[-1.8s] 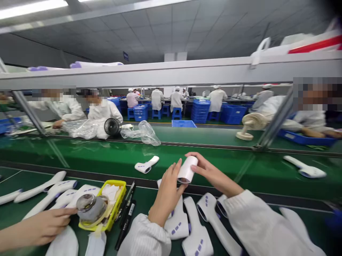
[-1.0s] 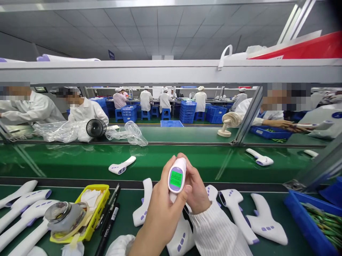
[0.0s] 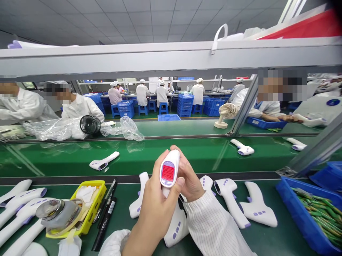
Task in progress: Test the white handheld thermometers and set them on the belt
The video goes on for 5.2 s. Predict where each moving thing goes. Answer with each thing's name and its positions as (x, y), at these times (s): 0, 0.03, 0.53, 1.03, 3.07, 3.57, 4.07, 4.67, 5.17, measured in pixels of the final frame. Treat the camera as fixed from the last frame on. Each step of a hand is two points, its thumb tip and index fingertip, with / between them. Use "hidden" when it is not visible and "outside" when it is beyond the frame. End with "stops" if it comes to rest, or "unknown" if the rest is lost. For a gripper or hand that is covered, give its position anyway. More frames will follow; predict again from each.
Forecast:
white and purple thermometer: (169, 170) (169, 170) (169, 169) (146, 157) hidden (185, 35) stops
white and purple thermometer: (242, 148) (242, 148) (242, 148) (242, 148) hidden (169, 160) (164, 170) (162, 168) (160, 167)
left hand: (180, 173)/(168, 152) (180, 172)/(167, 152) (179, 176)/(167, 152) (166, 165)/(136, 139) unknown
right hand: (179, 161)/(172, 149) (179, 162)/(172, 148) (177, 155)/(167, 144) (164, 218)/(135, 176) unknown

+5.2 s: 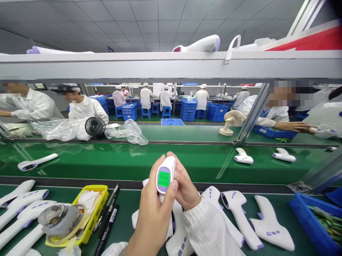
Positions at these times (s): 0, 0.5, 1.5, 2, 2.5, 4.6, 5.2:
white and purple thermometer: (166, 176) (166, 178) (165, 177) (133, 173) (122, 174) (69, 165) (69, 165)
white and purple thermometer: (243, 156) (243, 156) (243, 156) (243, 156) (243, 156) hidden (182, 182)
right hand: (174, 171)/(169, 155) (172, 168)/(165, 155) (171, 165)/(166, 154) (138, 208)/(129, 188) (139, 188)/(144, 183) unknown

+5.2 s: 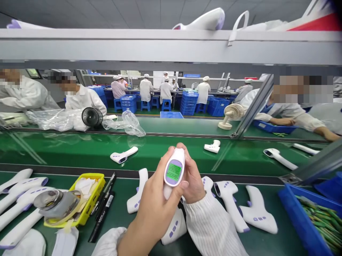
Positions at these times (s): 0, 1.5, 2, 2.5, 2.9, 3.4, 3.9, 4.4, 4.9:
white and purple thermometer: (174, 169) (162, 161) (129, 158) (124, 164) (123, 162) (134, 162) (153, 171) (92, 155) (92, 155)
white and purple thermometer: (212, 146) (212, 146) (212, 146) (212, 146) (212, 146) (168, 146) (185, 164) (169, 161) (174, 167)
left hand: (185, 187)/(174, 156) (161, 164)/(153, 150) (126, 157)/(134, 151) (114, 158)/(119, 151) (104, 155)/(100, 149) (119, 152)/(117, 147) (156, 163)/(148, 154) (176, 168)/(171, 151) (185, 180)/(174, 148)
right hand: (183, 153)/(179, 148) (166, 163)/(170, 142) (135, 197)/(122, 189) (139, 186)/(133, 183) (147, 148)/(146, 147) (167, 140)/(168, 139) (193, 146)/(191, 144) (183, 149)/(178, 147) (187, 154)/(180, 146)

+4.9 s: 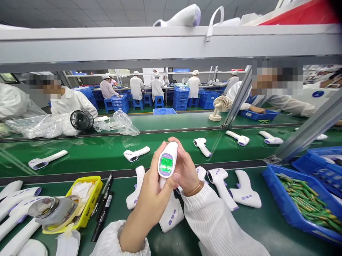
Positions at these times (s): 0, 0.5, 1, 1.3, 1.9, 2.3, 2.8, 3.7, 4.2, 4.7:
white and purple thermometer: (167, 161) (168, 163) (165, 163) (161, 163) (128, 160) (111, 162) (87, 163) (132, 167) (77, 155) (77, 155)
white and purple thermometer: (202, 146) (202, 146) (202, 146) (202, 146) (202, 146) (202, 146) (160, 147) (116, 188) stops
white and purple thermometer: (238, 138) (238, 138) (238, 138) (238, 138) (238, 138) (238, 138) (238, 138) (192, 139) (166, 155) (167, 162)
left hand: (176, 170)/(165, 143) (178, 172)/(169, 144) (175, 169)/(165, 145) (172, 166)/(161, 145) (125, 156)/(132, 152) (105, 159)/(105, 151) (76, 159)/(75, 155) (143, 158)/(139, 153) (165, 166)/(157, 145) (176, 170)/(163, 144)
right hand: (177, 147)/(170, 141) (177, 148)/(171, 143) (174, 154)/(169, 143) (171, 157)/(167, 143) (133, 196)/(129, 197) (133, 173)/(137, 171) (156, 157)/(155, 147) (187, 147)/(188, 146) (172, 139)/(166, 144) (176, 147)/(168, 140)

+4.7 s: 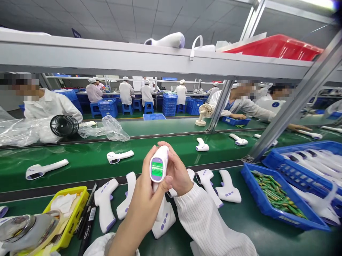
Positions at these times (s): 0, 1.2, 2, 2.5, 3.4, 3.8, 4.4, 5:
white and purple thermometer: (159, 165) (159, 166) (119, 164) (104, 168) (141, 162) (141, 171) (65, 169) (65, 169)
white and purple thermometer: (201, 145) (201, 145) (201, 145) (201, 145) (178, 163) (175, 157) (171, 162) (170, 167)
left hand: (168, 171)/(155, 147) (167, 170)/(157, 150) (114, 160)/(121, 157) (89, 164)/(94, 155) (143, 158)/(125, 143) (143, 163)/(134, 159) (165, 169)/(155, 149) (169, 171)/(159, 150)
right hand: (167, 150)/(160, 144) (165, 163)/(159, 149) (128, 205)/(120, 199) (131, 161)/(125, 158) (185, 146)/(182, 149) (170, 146)/(172, 143) (168, 149)/(161, 145) (169, 152)/(164, 147)

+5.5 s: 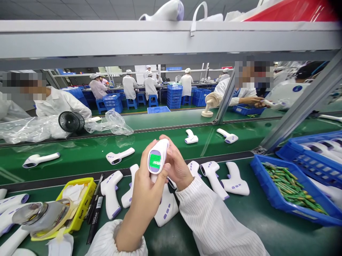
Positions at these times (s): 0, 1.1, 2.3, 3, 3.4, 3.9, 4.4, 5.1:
white and purple thermometer: (157, 158) (109, 164) (110, 158) (144, 168) (135, 148) stops
white and purple thermometer: (191, 137) (191, 137) (157, 142) (172, 148) (156, 152) (160, 159) (159, 159) (155, 158)
right hand: (166, 148)/(161, 138) (127, 188)/(116, 181) (154, 141)/(154, 135) (177, 135)/(177, 131) (168, 137)/(165, 142) (168, 143)/(162, 138) (167, 143)/(164, 140) (164, 154)/(161, 140)

